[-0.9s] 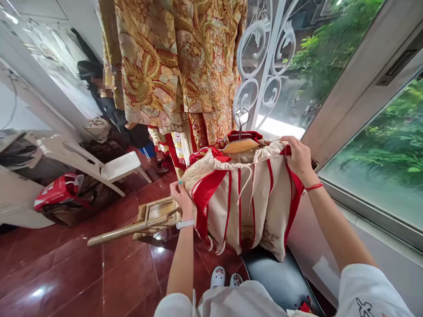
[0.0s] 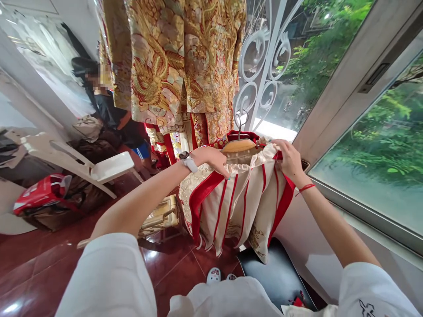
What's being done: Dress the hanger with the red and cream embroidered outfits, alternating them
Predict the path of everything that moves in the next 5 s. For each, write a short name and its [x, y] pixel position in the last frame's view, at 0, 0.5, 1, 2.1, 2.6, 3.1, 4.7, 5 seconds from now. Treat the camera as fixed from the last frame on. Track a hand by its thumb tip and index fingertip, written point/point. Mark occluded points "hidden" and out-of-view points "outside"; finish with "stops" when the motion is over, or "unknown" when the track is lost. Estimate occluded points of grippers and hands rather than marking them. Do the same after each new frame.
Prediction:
cream drawstring skirt with red trim: [239, 195] [236, 190] [239, 193] [238, 186] [236, 192] [234, 200] [237, 192] [236, 190]
left hand: [223, 178]/[214, 173] [225, 173]/[221, 169] [223, 172]/[217, 167] [238, 185]/[236, 182] [243, 223]/[243, 231] [238, 245]/[238, 260] [207, 256]/[212, 270] unknown
right hand: [279, 158]/[269, 143] [287, 149]/[278, 136] [292, 167]/[286, 148] [281, 181]/[287, 160] [247, 197]/[241, 198] [224, 159]/[231, 165] [225, 199]/[229, 200] [237, 205]/[227, 192]

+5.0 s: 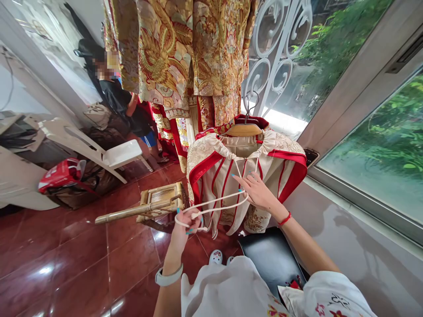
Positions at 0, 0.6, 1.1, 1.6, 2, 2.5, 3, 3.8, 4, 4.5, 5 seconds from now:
right hand: [242, 190]/[232, 177] [251, 183]/[241, 186] [250, 182]/[243, 182] [260, 189]/[254, 187] [276, 177]/[277, 175] [284, 169]/[284, 165] [257, 159]/[254, 163] [265, 158]/[261, 156] [255, 144]/[252, 146] [244, 150]/[242, 153] [268, 152]/[258, 158]

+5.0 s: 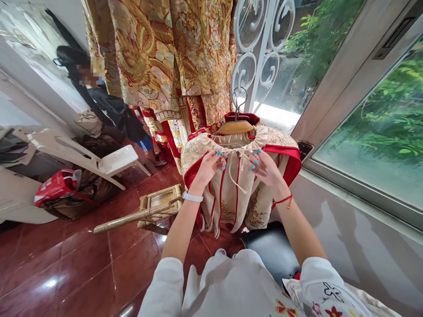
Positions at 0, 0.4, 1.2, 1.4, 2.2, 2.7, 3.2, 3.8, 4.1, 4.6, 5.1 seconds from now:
cream drawstring skirt with red trim: [237, 178] [237, 180] [238, 176] [238, 175] [233, 174] [234, 176] [232, 184] [232, 185] [232, 182] [233, 176] [237, 174]
left hand: [222, 153]/[221, 156] [219, 160]/[219, 157] [191, 130]/[190, 134] [192, 136]/[192, 136] [182, 171]/[175, 156] [209, 192]/[196, 188] [182, 199]/[180, 191] [176, 212]/[176, 203] [186, 185]/[181, 178] [188, 147]/[190, 141] [192, 159]/[186, 151]
right hand: [260, 149]/[251, 155] [262, 159]/[263, 158] [298, 152]/[290, 134] [291, 165]/[290, 147] [287, 163]/[293, 149] [266, 186]/[276, 181] [281, 190]/[279, 191] [291, 194]/[290, 193] [278, 171]/[290, 156] [278, 142]/[273, 134] [283, 149]/[280, 132]

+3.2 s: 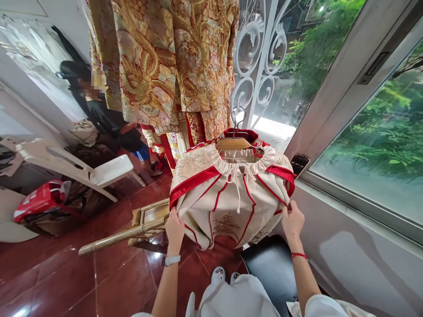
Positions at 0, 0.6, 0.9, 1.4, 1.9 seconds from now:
cream drawstring skirt with red trim: [231, 198] [232, 199] [232, 198] [233, 191] [237, 188]
left hand: [179, 215]/[177, 206] [173, 229]/[173, 219] [184, 202]/[179, 195] [187, 161]/[189, 155] [191, 173]/[184, 165]
right hand: [282, 204]/[279, 205] [291, 208]/[291, 207] [278, 185]/[289, 170] [277, 156]/[271, 149] [281, 163]/[278, 147]

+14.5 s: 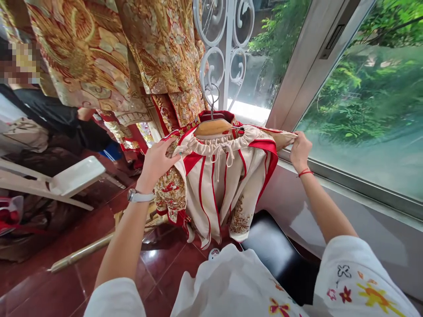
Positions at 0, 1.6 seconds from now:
cream drawstring skirt with red trim: [225, 180] [222, 168]
cream and gold embroidered garment: [173, 185] [287, 148]
left hand: [179, 154]/[177, 138] [281, 172]/[289, 173]
right hand: [291, 136]/[288, 134] [312, 145]/[308, 146]

